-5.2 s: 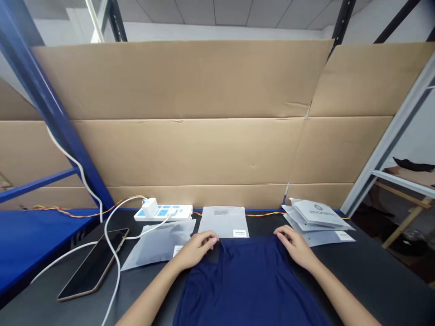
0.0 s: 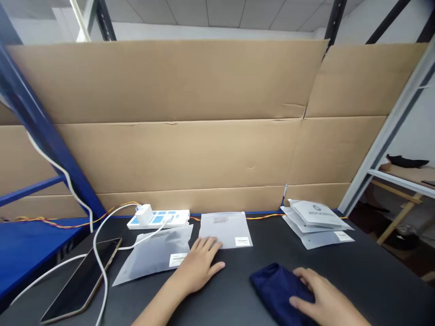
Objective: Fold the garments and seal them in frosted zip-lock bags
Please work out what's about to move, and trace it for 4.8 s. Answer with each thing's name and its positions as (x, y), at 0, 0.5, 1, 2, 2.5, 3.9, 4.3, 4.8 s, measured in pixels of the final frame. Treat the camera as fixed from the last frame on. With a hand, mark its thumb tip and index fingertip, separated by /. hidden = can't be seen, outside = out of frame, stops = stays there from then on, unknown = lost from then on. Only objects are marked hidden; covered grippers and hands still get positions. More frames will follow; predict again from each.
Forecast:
navy blue garment: (280, 292) (287, 257) (263, 252) (251, 271) (246, 270) (241, 295) (240, 259) hidden
frosted zip bag with white label: (226, 230) (225, 279) (229, 302) (233, 311) (224, 308) (208, 310) (232, 297) (234, 297)
left hand: (222, 258)/(224, 246) (214, 298)/(223, 246) (228, 267)/(230, 271) (241, 277)/(234, 277) (219, 268)/(220, 266) (224, 268)/(223, 269) (221, 252)/(220, 256) (220, 251)/(217, 257)
right hand: (296, 297)/(293, 279) (291, 252)/(294, 250) (268, 242)/(277, 245) (255, 285)/(243, 268) (253, 279)/(239, 263) (243, 301)/(231, 279) (245, 249)/(244, 255) (248, 253)/(245, 273)

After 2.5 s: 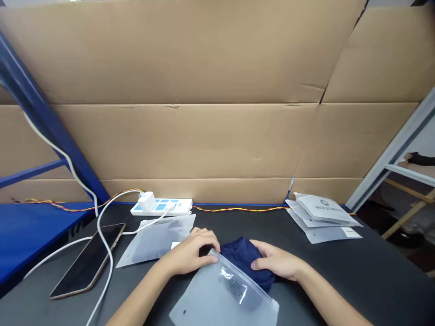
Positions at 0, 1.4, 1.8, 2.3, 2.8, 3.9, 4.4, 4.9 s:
navy blue garment: (247, 261) (242, 285) (242, 250) hidden hidden hidden hidden hidden
frosted zip bag with white label: (224, 297) (208, 299) (233, 287) (235, 288) (237, 292) (249, 270) (197, 219) (175, 229)
left hand: (219, 258)/(220, 256) (225, 258)/(223, 259) (222, 242)/(220, 246) (221, 241)/(218, 247) (225, 245)/(229, 253) (217, 244)/(215, 251) (232, 268)/(233, 271) (227, 269)/(231, 261)
right hand: (255, 271)/(240, 253) (243, 291)/(231, 269) (247, 241)/(245, 246) (250, 245)/(246, 264) (252, 256)/(254, 258) (263, 245)/(260, 235) (220, 203)/(226, 192) unknown

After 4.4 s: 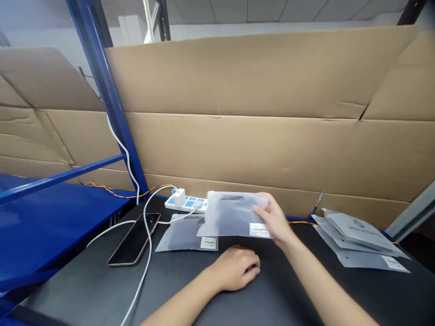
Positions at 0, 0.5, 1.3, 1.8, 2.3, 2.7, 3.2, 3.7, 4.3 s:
frosted zip bag with white label: (235, 216) (212, 222) (186, 230) stops
frosted ROCKBROS zip bag: (362, 232) (362, 232) (362, 232) (362, 232) (362, 232) (356, 231) (288, 272) (317, 304) (269, 269)
left hand: (258, 271)/(259, 274) (253, 270)/(257, 264) (263, 253)/(268, 238) (259, 251)/(265, 241) (258, 250)/(265, 241) (260, 250)/(265, 242) (259, 238)/(257, 240) (281, 261)/(279, 255) (247, 225)/(246, 224)

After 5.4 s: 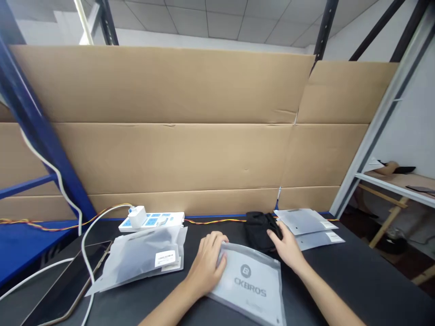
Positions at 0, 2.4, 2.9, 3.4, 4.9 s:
frosted ROCKBROS zip bag: (246, 283) (223, 231) stops
black garment: (261, 231) (241, 301) (248, 304) (256, 308) (240, 295)
left hand: (225, 256)/(231, 248) (187, 311)/(191, 298) unknown
right hand: (268, 230)/(269, 229) (306, 291)/(304, 290) unknown

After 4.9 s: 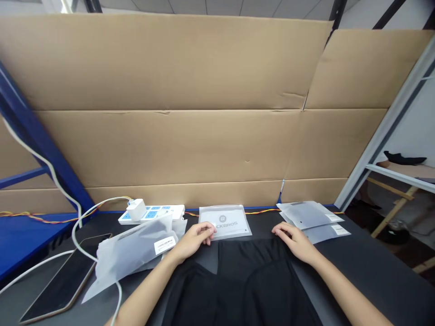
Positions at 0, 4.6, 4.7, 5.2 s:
frosted ROCKBROS zip bag: (224, 223) (228, 222) (227, 225) (218, 290)
black garment: (241, 288) (264, 297) (278, 291) (281, 268)
left hand: (216, 229)/(216, 235) (222, 249)/(226, 235) (218, 251)/(222, 239) (213, 259)/(218, 256)
right hand: (277, 229)/(273, 235) (264, 317)/(263, 304) (286, 297)/(281, 301) (287, 261)/(290, 254)

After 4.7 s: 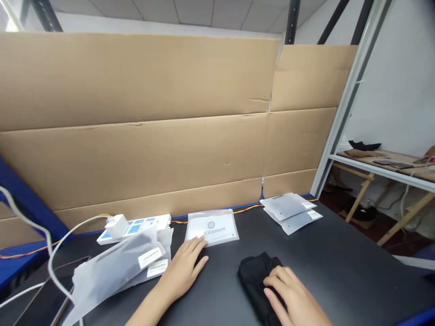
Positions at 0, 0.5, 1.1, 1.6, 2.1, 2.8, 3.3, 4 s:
frosted ROCKBROS zip bag: (212, 228) (207, 292) (206, 307) (210, 307) (210, 308) (210, 310) (210, 305) (219, 308)
black garment: (261, 281) (265, 259) (229, 241) (223, 250) (226, 258) (226, 264) hidden hidden
left hand: (205, 255)/(209, 242) (201, 263)/(206, 260) (209, 280)/(211, 283) (216, 273)/(207, 272) (217, 270)/(209, 272) (216, 270)/(212, 275) (209, 262)/(205, 267) (211, 263)/(216, 268)
right hand: (268, 284)/(265, 289) (269, 252)/(272, 245) (236, 236)/(233, 229) (230, 255)/(225, 240) (233, 276)/(225, 265) (226, 277)/(222, 272) (223, 262)/(228, 285) (225, 270)/(232, 274)

